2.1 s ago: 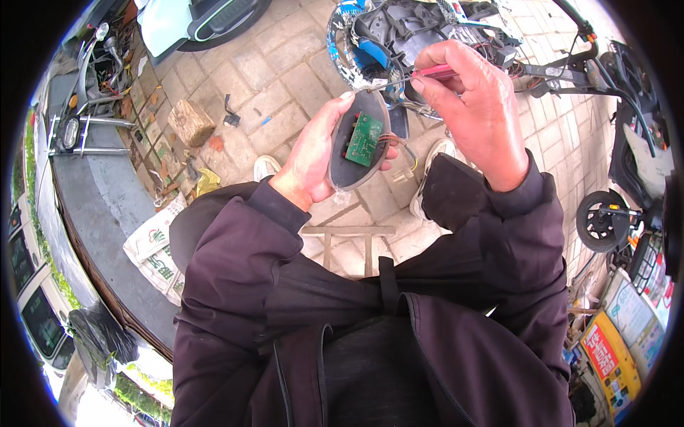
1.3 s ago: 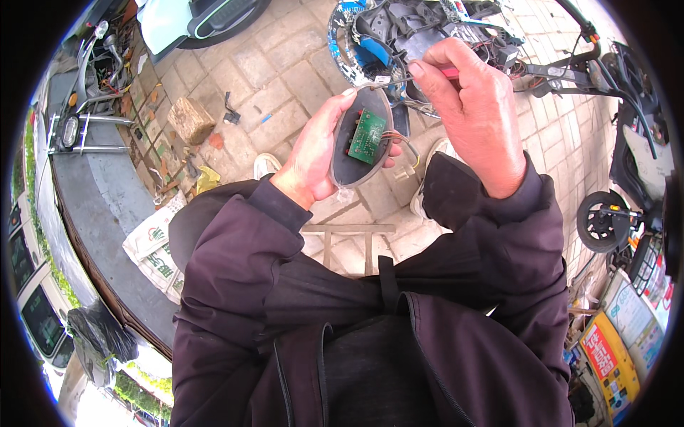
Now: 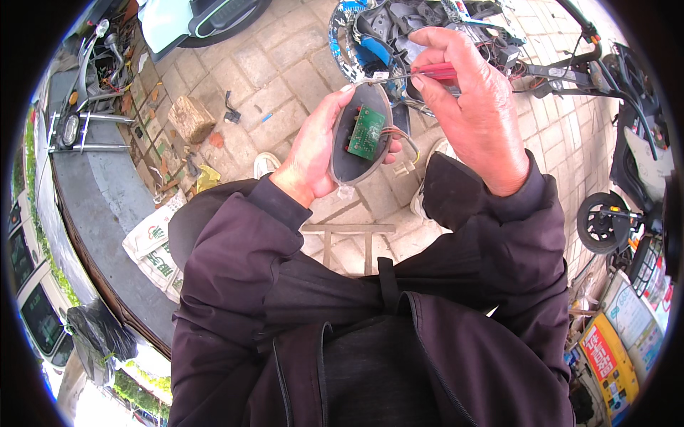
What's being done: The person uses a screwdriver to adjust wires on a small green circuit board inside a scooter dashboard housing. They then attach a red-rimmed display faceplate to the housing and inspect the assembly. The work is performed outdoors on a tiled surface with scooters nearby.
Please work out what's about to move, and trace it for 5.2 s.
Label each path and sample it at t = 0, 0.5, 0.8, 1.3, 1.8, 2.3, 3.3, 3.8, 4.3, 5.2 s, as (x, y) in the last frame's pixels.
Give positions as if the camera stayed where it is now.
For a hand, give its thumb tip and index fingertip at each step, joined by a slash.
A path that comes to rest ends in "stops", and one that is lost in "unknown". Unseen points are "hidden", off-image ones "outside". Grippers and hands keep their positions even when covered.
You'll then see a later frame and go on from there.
right hand: (417, 75)/(414, 38) (420, 73)/(421, 43) (425, 80)/(426, 54) (424, 75)/(426, 44) (432, 77)/(424, 37) (436, 75)/(429, 45) (420, 71)/(427, 37) (422, 72)/(428, 45) (426, 75)/(426, 39) (435, 77)/(432, 64)

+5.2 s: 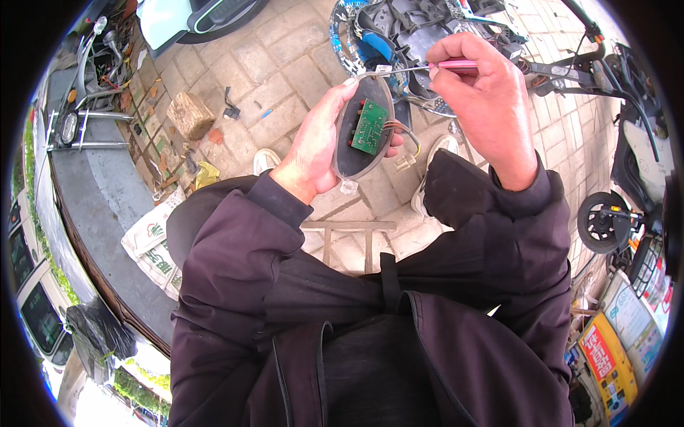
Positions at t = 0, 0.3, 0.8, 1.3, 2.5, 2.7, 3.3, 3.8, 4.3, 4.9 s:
oval dashboard housing with green circuit board: (364, 127) (365, 128) (365, 127) (364, 127) (364, 125) (368, 124) (368, 138) (361, 130) (368, 134) (337, 114)
red-handled screwdriver: (430, 67) (427, 68) (425, 67) (422, 67) (441, 120) (416, 121) (392, 135) hidden hidden (383, 61)
left hand: (347, 81)/(388, 99) (348, 81)/(387, 99) (349, 82)/(387, 100) (348, 81)/(387, 97) (347, 80)/(387, 95) (349, 80)/(393, 90) (351, 92)/(382, 90) (337, 93)/(374, 92) (349, 94)/(387, 101) (313, 73)/(366, 78)
right hand: (439, 72)/(435, 59) (433, 69)/(431, 59) (426, 60)/(428, 31) (422, 59)/(427, 36) (425, 71)/(424, 78) (396, 79)/(393, 82) (380, 90)/(387, 99) (377, 94)/(379, 98) (380, 82)/(388, 90) (379, 62)/(377, 53)

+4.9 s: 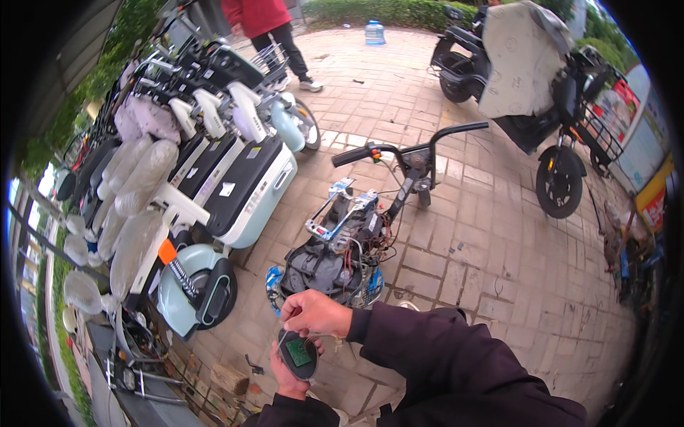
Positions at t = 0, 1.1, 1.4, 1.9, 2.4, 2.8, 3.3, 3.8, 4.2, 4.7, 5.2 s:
oval dashboard housing with green circuit board: (297, 353) (297, 332) (294, 320) (293, 338) (293, 337) (302, 337) (300, 341) (299, 340) (299, 340) (306, 337) (304, 337)
red-handled screwdriver: (289, 326) (303, 285) (305, 290) (296, 295) (296, 296) (296, 297) (293, 300) (293, 302) (291, 301) (298, 295) (301, 297)
left hand: (273, 341)/(299, 328) (275, 320)/(300, 306) (273, 305)/(299, 295) (269, 322)/(298, 313) (272, 320)/(298, 312) (277, 322)/(304, 313) (277, 324)/(304, 319) (277, 324)/(304, 318) (276, 323)/(304, 318) (284, 321)/(310, 315) (283, 320)/(308, 315)
right hand: (286, 328)/(285, 323) (310, 278)/(309, 279) (307, 280)/(308, 283) (301, 290)/(301, 287) (299, 291)/(300, 288) (297, 295)/(298, 287) (294, 305)/(289, 290) (294, 301)/(299, 290) (293, 306)/(286, 289) (302, 294)/(293, 279) (304, 295)/(295, 280)

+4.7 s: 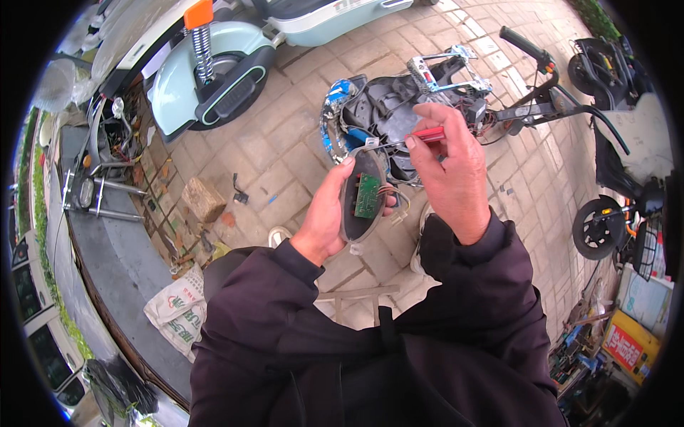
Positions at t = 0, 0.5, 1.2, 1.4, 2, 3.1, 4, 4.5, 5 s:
oval dashboard housing with green circuit board: (362, 195) (362, 194) (359, 189) (357, 186) (356, 184) stops
red-handled screwdriver: (410, 139) (406, 142) (407, 140) (410, 138) (411, 138) (399, 146) (393, 151) stops
left hand: (345, 159)/(383, 168) (344, 157)/(382, 167) (338, 151)/(380, 161) (337, 148)/(382, 159) (332, 146)/(382, 157) (322, 142)/(376, 151) (320, 141)/(373, 151) (323, 142)/(378, 154) (327, 143)/(379, 155)
right hand: (415, 140)/(419, 112) (411, 141)/(413, 115) (409, 141)/(414, 122) (415, 139)/(416, 121) (415, 142)/(412, 128) (411, 147)/(398, 142) (400, 158)/(395, 151) stops

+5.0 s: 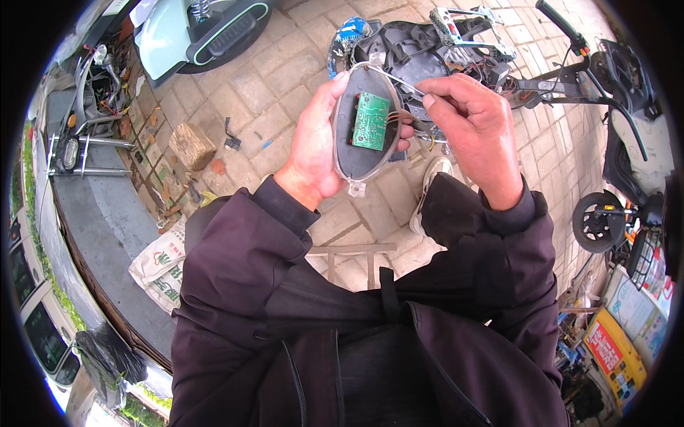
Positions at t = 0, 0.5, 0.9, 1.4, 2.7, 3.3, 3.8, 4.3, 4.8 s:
oval dashboard housing with green circuit board: (368, 122) (369, 123) (371, 134) (371, 143) (367, 143) (374, 145) (379, 141) stops
red-handled screwdriver: (423, 94) (427, 96) (428, 89) (441, 86) stops
left hand: (340, 73)/(400, 95) (346, 74)/(401, 96) (357, 88)/(398, 102) (357, 99)/(395, 118) (355, 99)/(393, 119) (362, 102)/(401, 123) (365, 98)/(405, 121) (367, 95)/(402, 120) (363, 93)/(402, 115)
right hand: (431, 103)/(425, 92) (436, 106)/(428, 92) (434, 88)/(434, 78) (436, 89)/(455, 64) (431, 86)/(449, 69) (427, 85)/(444, 76) (434, 84)/(449, 62) (439, 82)/(446, 59) (440, 82)/(448, 55)

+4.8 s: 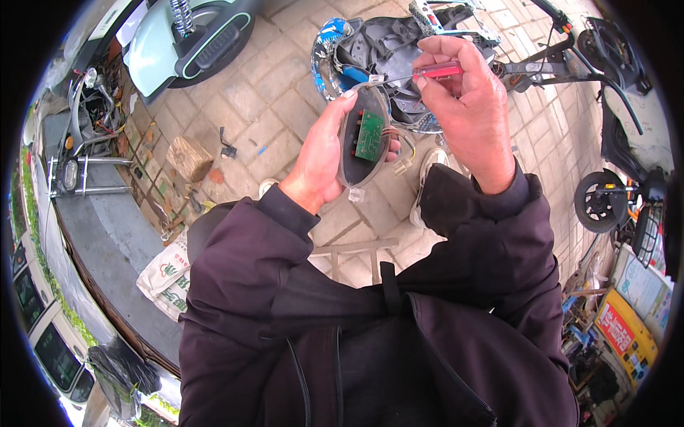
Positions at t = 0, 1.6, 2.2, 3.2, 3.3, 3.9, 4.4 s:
red-handled screwdriver: (417, 75) (425, 124) (410, 104) (396, 102) (396, 102) (417, 94) (438, 87)
left hand: (345, 92)/(387, 110) (345, 91)/(385, 104) (349, 91)/(390, 104) (346, 96)/(377, 97) (347, 95)/(377, 96) (343, 92)/(385, 99) (344, 90)/(390, 96)
right hand: (418, 73)/(424, 46) (433, 86)/(421, 76) (397, 100)/(394, 95) (371, 91)/(370, 92) (371, 91)/(370, 93) (395, 76)/(386, 73) (453, 45)/(437, 54)

